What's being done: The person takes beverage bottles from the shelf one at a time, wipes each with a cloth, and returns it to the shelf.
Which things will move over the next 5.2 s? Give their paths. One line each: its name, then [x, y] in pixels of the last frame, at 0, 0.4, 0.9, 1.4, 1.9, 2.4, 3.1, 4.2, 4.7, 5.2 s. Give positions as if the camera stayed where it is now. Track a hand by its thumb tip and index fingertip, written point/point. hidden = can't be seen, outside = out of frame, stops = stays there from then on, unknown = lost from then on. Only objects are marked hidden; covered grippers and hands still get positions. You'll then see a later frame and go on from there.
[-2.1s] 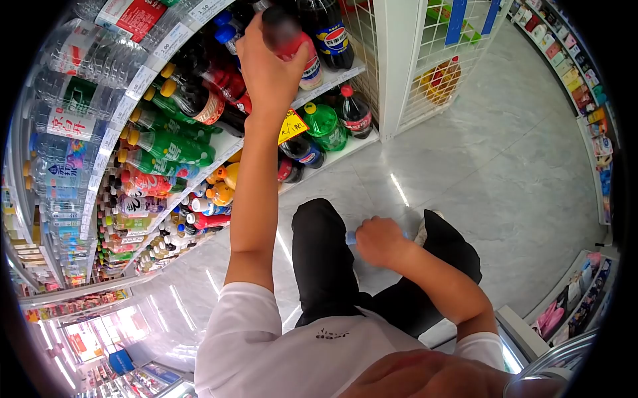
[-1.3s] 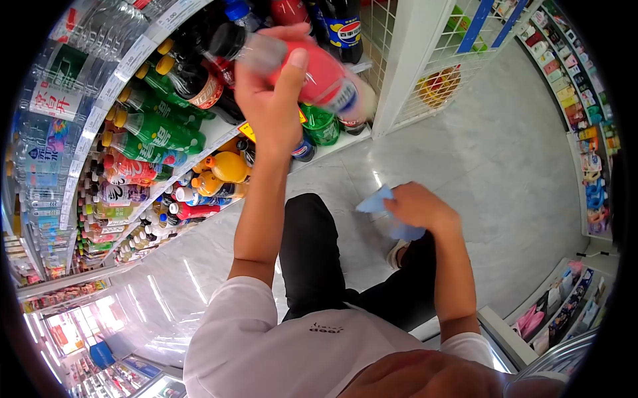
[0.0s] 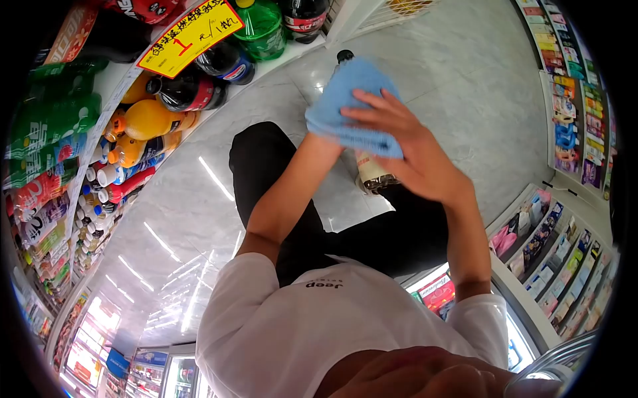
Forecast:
pink-label Pepsi bottle with black cap: [367, 154] [357, 116] [362, 133] [348, 128] [340, 112] [372, 137] [353, 138] [362, 118] [338, 107] [378, 122]
light blue cloth: [351, 104] [383, 131] [365, 93] [338, 98] [368, 132] [391, 63] [349, 87] [379, 175] [374, 140] [414, 113]
left hand: [329, 73]/[363, 71] [324, 60]/[358, 68] [333, 74]/[363, 74] [307, 75]/[339, 72] [316, 68]/[339, 71] [351, 82]/[384, 91] [324, 81]/[355, 77] [323, 89]/[356, 68] [309, 80]/[349, 76] [366, 106]/[373, 86]
right hand: [380, 153]/[354, 127] [394, 172]/[384, 136] [372, 119]/[363, 89] [360, 136]/[344, 106] [375, 175]/[364, 134] [395, 76]/[385, 60] [366, 119]/[352, 90] [414, 144]/[394, 134] [366, 170]/[375, 140] [401, 140]/[410, 101]

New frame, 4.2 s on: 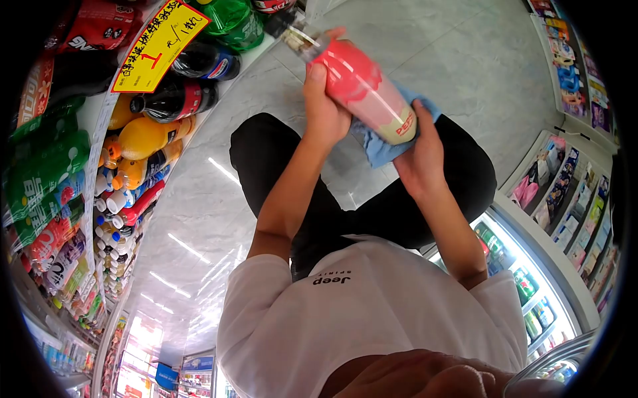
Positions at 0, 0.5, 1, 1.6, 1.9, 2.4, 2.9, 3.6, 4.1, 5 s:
pink-label Pepsi bottle with black cap: [357, 85] [328, 79] [374, 87] [381, 115] [366, 112] [319, 65] hidden hidden hidden hidden
light blue cloth: [389, 142] [375, 106] [413, 69] [384, 28] [386, 28] [456, 24] [443, 43] [430, 79] [413, 83] [397, 78]
left hand: [306, 62]/[339, 34] [291, 57]/[334, 43] [359, 72]/[363, 50] [390, 111]/[390, 78] [379, 135]/[372, 67] [353, 88]/[316, 25] unknown
right hand: [420, 103]/[397, 97] [373, 140]/[376, 106] [404, 101]/[405, 57] [409, 57]/[385, 31] [422, 74]/[399, 42] [487, 23]/outside [468, 36]/[444, 17] [452, 85]/[430, 58] [435, 89]/[415, 60] [424, 82]/[400, 58]

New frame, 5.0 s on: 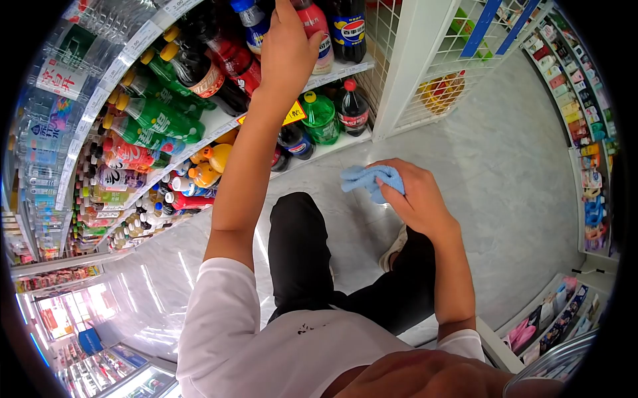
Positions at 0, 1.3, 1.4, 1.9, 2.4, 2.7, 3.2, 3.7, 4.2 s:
Pepsi bottle with blue cap and blue neck label: [256, 32] [264, 51] [263, 55] [268, 63] [279, 85] [308, 141] [359, 169] [367, 184] [368, 201]
light blue cloth: [371, 181] [367, 185] [367, 186] [383, 192] [373, 189] [386, 194] [394, 169] [369, 119] [389, 124]
left hand: [319, 32]/outside [289, 52]/[245, 24] [290, 60]/[251, 32] [301, 73]/[265, 43] [309, 81]/[267, 55] [285, 110]/[281, 98] [334, 138]/[375, 144] [358, 156]/[371, 164] [360, 158]/[400, 192]
right hand: [381, 184]/[378, 173] [383, 182]/[375, 171] [382, 184]/[375, 175] [400, 181]/[390, 181] [390, 172]/[377, 172] [408, 178]/[388, 174] [414, 206]/[391, 169] [383, 143]/[371, 113] [420, 99]/[390, 113]

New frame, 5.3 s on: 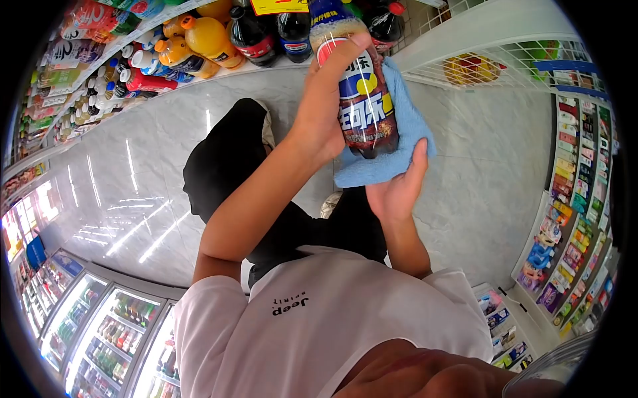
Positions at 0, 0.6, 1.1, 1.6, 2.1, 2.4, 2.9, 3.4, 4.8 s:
Pepsi bottle with blue cap and blue neck label: [357, 85] [411, 101] [372, 61] [411, 98] [408, 115] [416, 111] [381, 85] [363, 73] [374, 93]
light blue cloth: [399, 139] [368, 176] [385, 144] [470, 71] [435, 21] [471, 59] [429, 101] [392, 164] hidden
left hand: [355, 37]/[375, 53] [426, 141]/[404, 59] [352, 39]/[382, 48] [408, 87]/[413, 75] [419, 109]/[409, 85] [419, 100]/[417, 90] [402, 78]/[391, 59] [352, 42]/[371, 49] [400, 84]/[386, 56]
right hand: [428, 138]/[394, 102] [413, 131]/[381, 109] [355, 171]/[370, 137] [506, 83]/[479, 36] [504, 53]/[471, 22] [502, 93]/[479, 63] [437, 144]/[441, 78] [430, 159]/[397, 117] unknown

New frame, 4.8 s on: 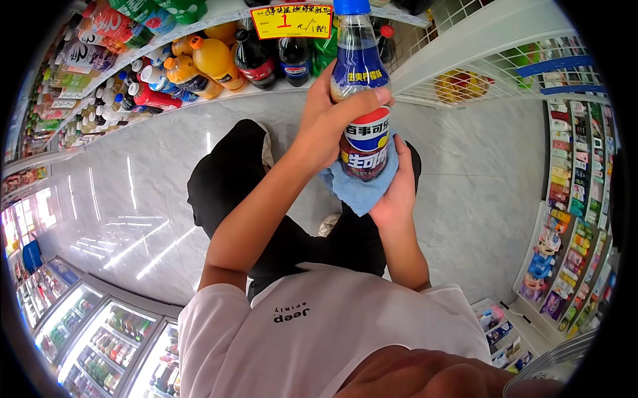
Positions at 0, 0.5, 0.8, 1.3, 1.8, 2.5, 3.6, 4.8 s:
Pepsi bottle with blue cap and blue neck label: [363, 107] [394, 106] [399, 70] outside outside outside outside outside
light blue cloth: hidden [359, 173] [360, 138] [383, 149] [379, 168] [372, 172] [369, 171] hidden
left hand: [385, 97]/[373, 75] [414, 98]/[388, 62] [416, 81]/[391, 30] outside outside outside outside outside

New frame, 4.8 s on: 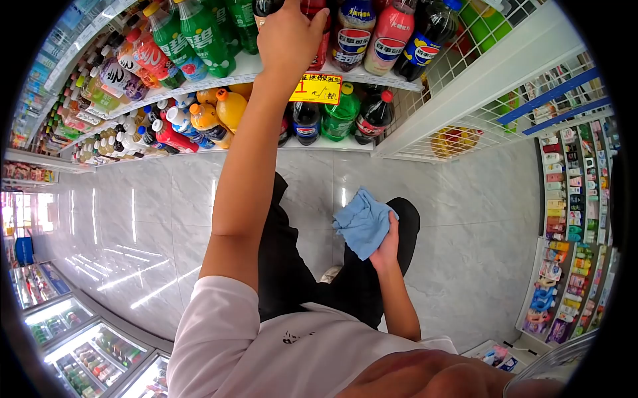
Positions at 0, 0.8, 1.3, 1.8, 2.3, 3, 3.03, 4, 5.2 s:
red soda bottle with black cap: [317, 35] [332, 45] [365, 165] [366, 163] [369, 199] [370, 208] [369, 207] [374, 206] [374, 183]
light blue cloth: hidden [364, 218] [392, 208] [368, 209] [384, 177] [381, 183] [379, 185] [391, 169] [394, 208]
left hand: [324, 11]/[300, 2] [350, 34]/[325, 2] [347, 101]/[376, 109] [351, 120]/[375, 131] [365, 140]/[384, 148] [366, 146]/[382, 154] [366, 142]/[380, 152] [374, 153]/[390, 161] [377, 135]/[387, 144]

